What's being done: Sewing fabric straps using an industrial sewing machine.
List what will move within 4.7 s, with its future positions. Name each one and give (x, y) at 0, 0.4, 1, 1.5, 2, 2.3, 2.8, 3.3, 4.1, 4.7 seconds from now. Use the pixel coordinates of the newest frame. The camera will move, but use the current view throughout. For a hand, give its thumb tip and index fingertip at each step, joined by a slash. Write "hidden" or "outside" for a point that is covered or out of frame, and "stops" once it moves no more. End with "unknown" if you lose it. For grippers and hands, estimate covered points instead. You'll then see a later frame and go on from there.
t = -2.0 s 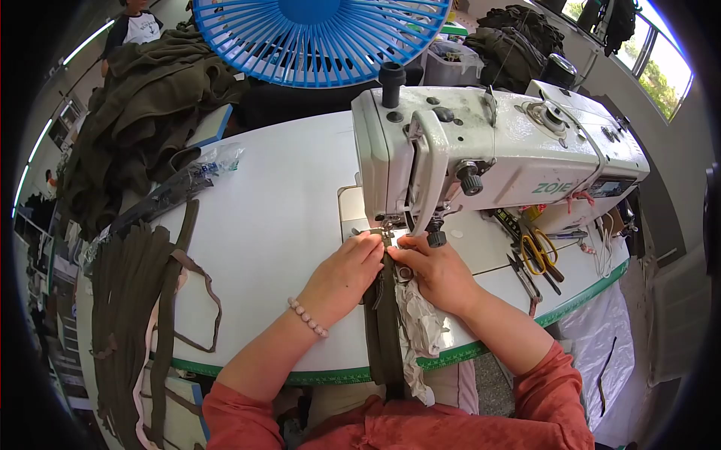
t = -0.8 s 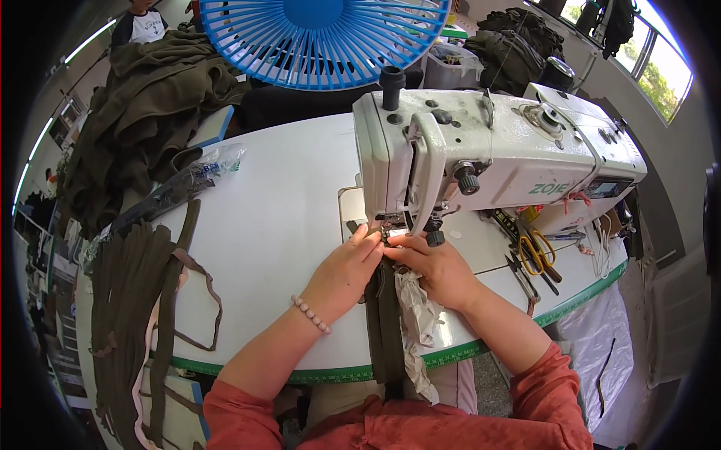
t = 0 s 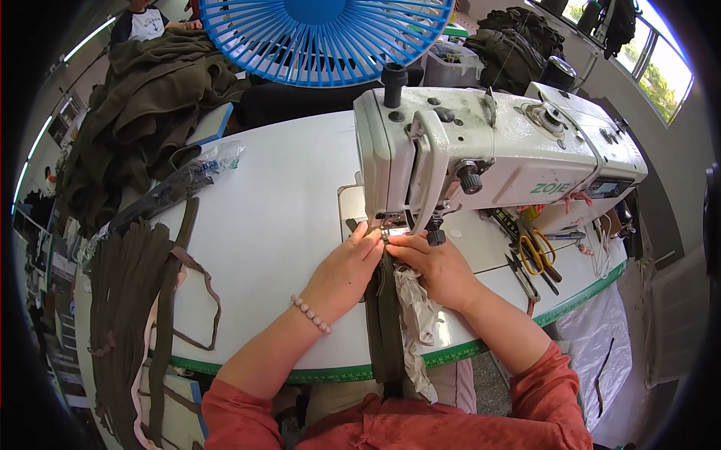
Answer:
olive fabric strap with white paper: (386, 317) (385, 314) (384, 316) (386, 319) (394, 331) (392, 367) (494, 412) (488, 407) (456, 439) (496, 380)
crate covered in clear plastic: (593, 349) (593, 349) (593, 349) (593, 349) (593, 349) (593, 349) (593, 349) (601, 346) (590, 356) (600, 334)
left hand: (368, 261)/(381, 242) (362, 259)/(378, 238) (362, 259)/(376, 239) (363, 258)/(373, 237) (374, 264)/(361, 249) (362, 340)/(346, 320) (500, 395)/(492, 390) (485, 406)/(483, 398) (456, 437)/(452, 431) (495, 380)/(493, 373)
right hand: (417, 268)/(394, 249) (417, 267)/(391, 246) (413, 268)/(392, 243) (412, 267)/(394, 244) (464, 283)/(455, 269) (545, 355)/(547, 349) (570, 367)/(580, 365) (586, 371)/(597, 367) (579, 385)/(589, 384) (589, 384)/(599, 383)

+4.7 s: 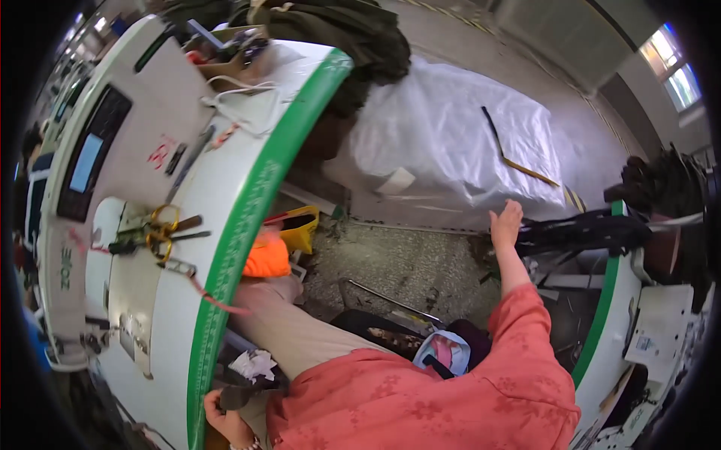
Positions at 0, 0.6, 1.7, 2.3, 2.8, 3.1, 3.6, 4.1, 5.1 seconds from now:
olive fabric strap with white paper: (242, 391) (240, 392) (232, 377) (240, 354) (248, 351) (247, 351) (244, 344) (282, 317) (288, 392)
crate covered in clear plastic: (451, 152) (463, 150) (439, 150) (435, 163) (435, 176) (438, 178) (446, 172) (453, 176) (489, 190)
left hand: (235, 395)/(227, 391) (230, 390)/(225, 385) (229, 376)/(226, 375) (241, 353)/(236, 348) (251, 351)/(246, 345) (251, 352)/(245, 345) (244, 346)/(240, 337) (294, 322)/(292, 313) (269, 377)/(268, 368)
right hand: (495, 215)/(509, 203) (354, 168)/(357, 155) (348, 179)/(354, 171) (363, 237)/(367, 220) (364, 285)/(372, 275) (339, 141)/(341, 128) (343, 157)/(349, 129) (403, 251)/(407, 236) (442, 240)/(460, 244)

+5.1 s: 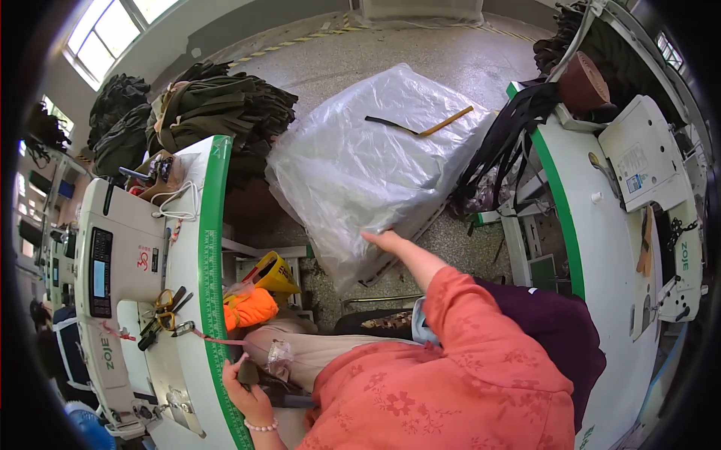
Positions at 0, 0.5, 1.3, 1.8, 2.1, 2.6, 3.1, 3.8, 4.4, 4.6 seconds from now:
olive fabric strap with white paper: (261, 380) (249, 393) (263, 381) (237, 376) (236, 379) (231, 369) (249, 358) (280, 332) (304, 294) (306, 275)
crate covered in clear plastic: (372, 169) (360, 180) stops
left hand: (244, 372)/(237, 364) (210, 365)/(208, 359) (213, 363)/(211, 356) (212, 367)/(206, 357) (211, 367)/(205, 357) (212, 362)/(207, 350) (214, 354)/(209, 341) (222, 342)/(218, 326) (219, 320)/(217, 306) (225, 309)/(224, 297)
right hand: (361, 229)/(387, 223) (559, 274)/(564, 256) (566, 285)/(588, 246) (563, 294)/(583, 255) (565, 291)/(583, 252) (569, 285)/(586, 243) (569, 279)/(583, 238) (566, 267)/(578, 225) (551, 239)/(561, 203) (551, 235)/(560, 198)

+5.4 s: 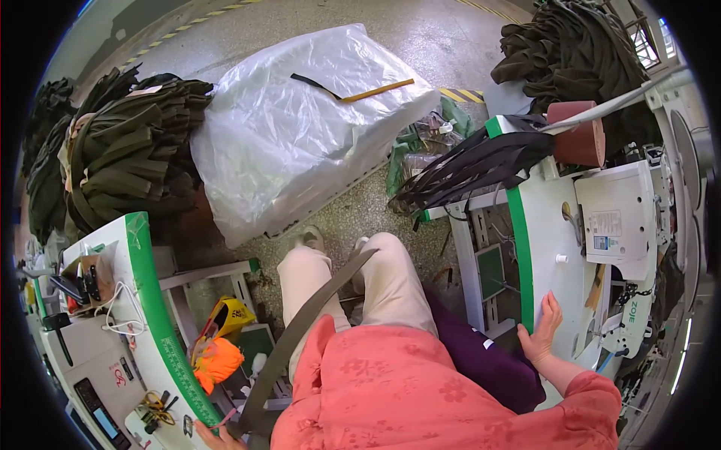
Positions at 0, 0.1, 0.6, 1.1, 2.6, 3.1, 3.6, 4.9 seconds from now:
olive fabric strap with white paper: (291, 334) (292, 335) (290, 319) (273, 326) (270, 365) (297, 280) (237, 176) (246, 256)
crate covered in clear plastic: (310, 129) (310, 129) (310, 129) (310, 129) (310, 129) (310, 129) (298, 127) (325, 176)
left hand: (227, 428)/(204, 422) (229, 428)/(205, 421) (227, 425)/(200, 419) (221, 426)/(196, 420) (230, 443)/(225, 439) (262, 300)/(257, 296) (237, 172)/(234, 172) (239, 256)/(234, 249)

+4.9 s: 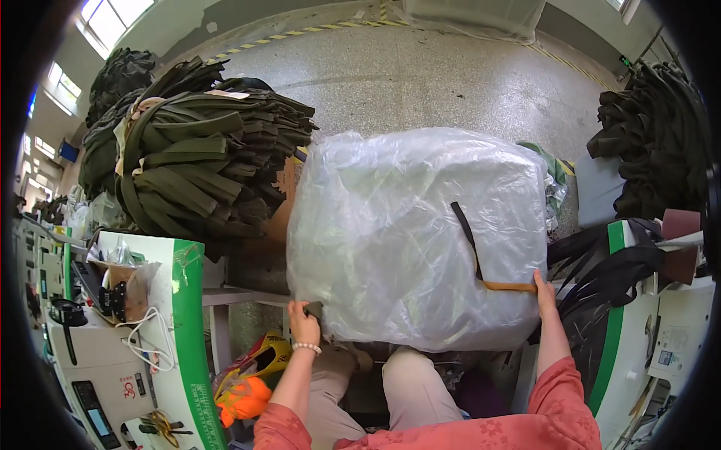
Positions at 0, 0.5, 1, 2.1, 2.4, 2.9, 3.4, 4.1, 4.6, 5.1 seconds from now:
olive fabric strap with white paper: (317, 315) (312, 339) (318, 344) outside outside outside outside outside outside outside
crate covered in clear plastic: (419, 238) (419, 257) (421, 259) (430, 277) (414, 291) stops
left hand: (308, 313)/(304, 304) (304, 339)/(301, 329) (312, 345)/(309, 336) unknown
right hand: (536, 271)/(533, 281) (531, 300)/(531, 303) (536, 302)/(537, 307) (533, 357)/(557, 348) outside outside outside outside outside outside

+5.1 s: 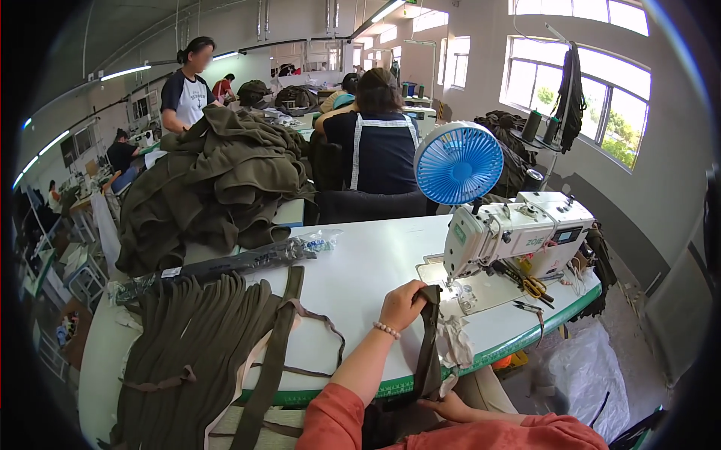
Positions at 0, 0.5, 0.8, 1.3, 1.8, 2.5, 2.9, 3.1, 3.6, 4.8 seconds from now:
olive fabric strap with white paper: (428, 354) (454, 328) (452, 341) (449, 312) (488, 359) (574, 320) (598, 312) (607, 330) (619, 352) (623, 343)
black and tan strip: (600, 409) (600, 409) (600, 409) (600, 409) (600, 409) (600, 409) (600, 409) (600, 409) (600, 409) (601, 388)
left hand: (425, 293)/(423, 288) (380, 264)/(379, 261) (404, 272)/(403, 272) (384, 260)/(385, 259) (431, 275)/(430, 276) (582, 288)/(576, 274) (579, 369)/(573, 350) (546, 376)/(553, 371) (575, 362)/(575, 362) (609, 340)/(608, 343)
right hand: (418, 409)/(422, 402) (510, 363)/(485, 356) (500, 352)/(483, 342) (495, 312)/(478, 322) (522, 367)/(511, 358) (566, 348)/(560, 339) (619, 304)/(613, 297) (632, 308)/(628, 304) (652, 336)/(650, 337) (600, 381)/(600, 375)

